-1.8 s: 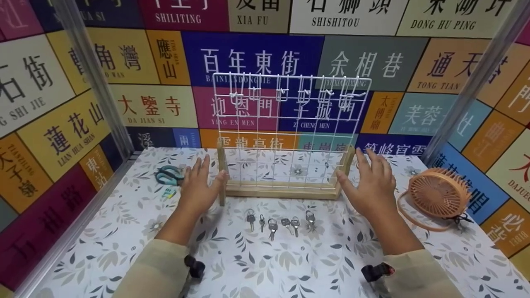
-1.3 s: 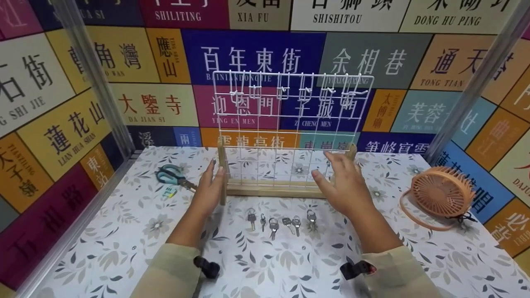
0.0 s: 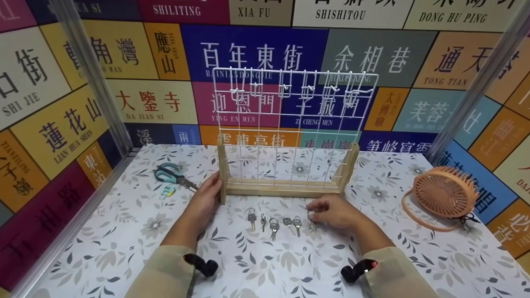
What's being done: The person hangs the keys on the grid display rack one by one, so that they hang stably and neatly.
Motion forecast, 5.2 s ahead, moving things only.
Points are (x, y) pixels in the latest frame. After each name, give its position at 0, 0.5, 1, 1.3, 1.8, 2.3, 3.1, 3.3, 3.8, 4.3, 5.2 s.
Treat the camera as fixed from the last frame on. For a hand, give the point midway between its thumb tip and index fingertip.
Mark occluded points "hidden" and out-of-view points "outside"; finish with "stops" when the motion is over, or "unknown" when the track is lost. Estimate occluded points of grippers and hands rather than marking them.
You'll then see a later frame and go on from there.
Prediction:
silver key on ring: (311, 218) (311, 218) (311, 219) (312, 218) (292, 190) (264, 159) (234, 102) stops
right hand: (313, 209) (313, 210) (314, 211) (314, 203) (296, 177) (272, 143) (242, 91) (241, 90) (262, 125) (297, 168) (301, 211)

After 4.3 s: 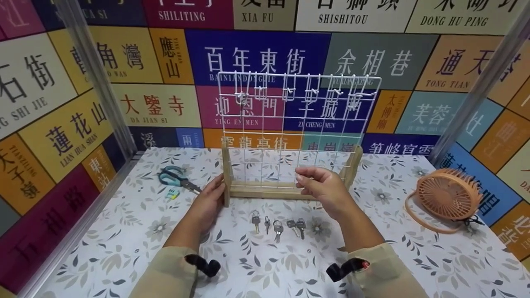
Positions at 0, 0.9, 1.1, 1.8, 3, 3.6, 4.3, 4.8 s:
silver key on ring: (301, 227) (301, 227) (301, 227) (303, 226) (281, 162) (263, 103) stops
right hand: (301, 171) (305, 214) (303, 217) (308, 213) (288, 148) (270, 92) (274, 104) (291, 161)

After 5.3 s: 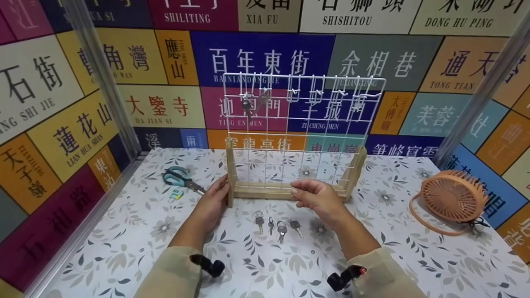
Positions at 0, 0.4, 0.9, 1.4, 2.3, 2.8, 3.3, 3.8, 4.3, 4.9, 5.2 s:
silver key on ring: (296, 226) (296, 226) (296, 226) (295, 226) (298, 188) (303, 154) (294, 109) (293, 103) stops
right hand: (297, 184) (298, 200) (298, 209) (297, 214) (305, 180) (309, 137) (304, 96) (306, 91) (305, 105) (293, 164) (284, 180)

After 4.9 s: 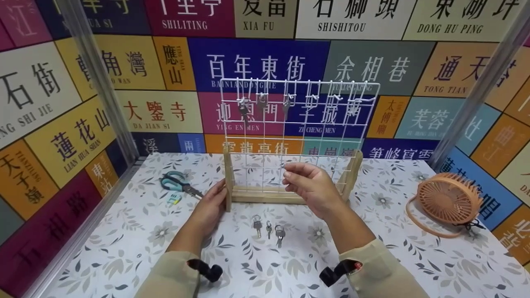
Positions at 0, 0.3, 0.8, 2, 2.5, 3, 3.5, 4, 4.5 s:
large silver key on ring: (280, 234) (280, 234) (280, 234) (281, 234) (284, 228) (303, 182) (314, 134) (313, 110) (312, 109)
right hand: (290, 168) (281, 184) (280, 202) (283, 226) (290, 213) (308, 170) (323, 115) (325, 96) (322, 102)

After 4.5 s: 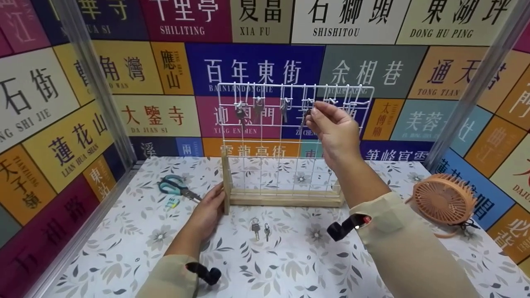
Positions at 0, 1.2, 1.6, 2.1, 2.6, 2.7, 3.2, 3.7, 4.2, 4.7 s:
small silver key on ring: (267, 231) (267, 231) (267, 231) (267, 230) (267, 210) (272, 204) (314, 161) (335, 121) (333, 111) (329, 110)
right hand: (318, 105) (269, 190) (269, 212) (270, 220) (274, 203) (278, 195) (320, 153) (344, 111) (343, 100) (339, 108)

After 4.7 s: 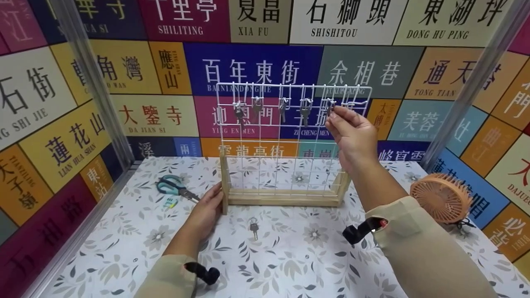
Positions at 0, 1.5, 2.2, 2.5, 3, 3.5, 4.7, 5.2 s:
silver key on ring: (254, 228) (254, 228) (254, 228) (253, 228) (256, 218) (282, 177) (360, 122) (336, 247)
right hand: (337, 108) (257, 199) (257, 216) (256, 220) (261, 203) (289, 162) (372, 102) (364, 117)

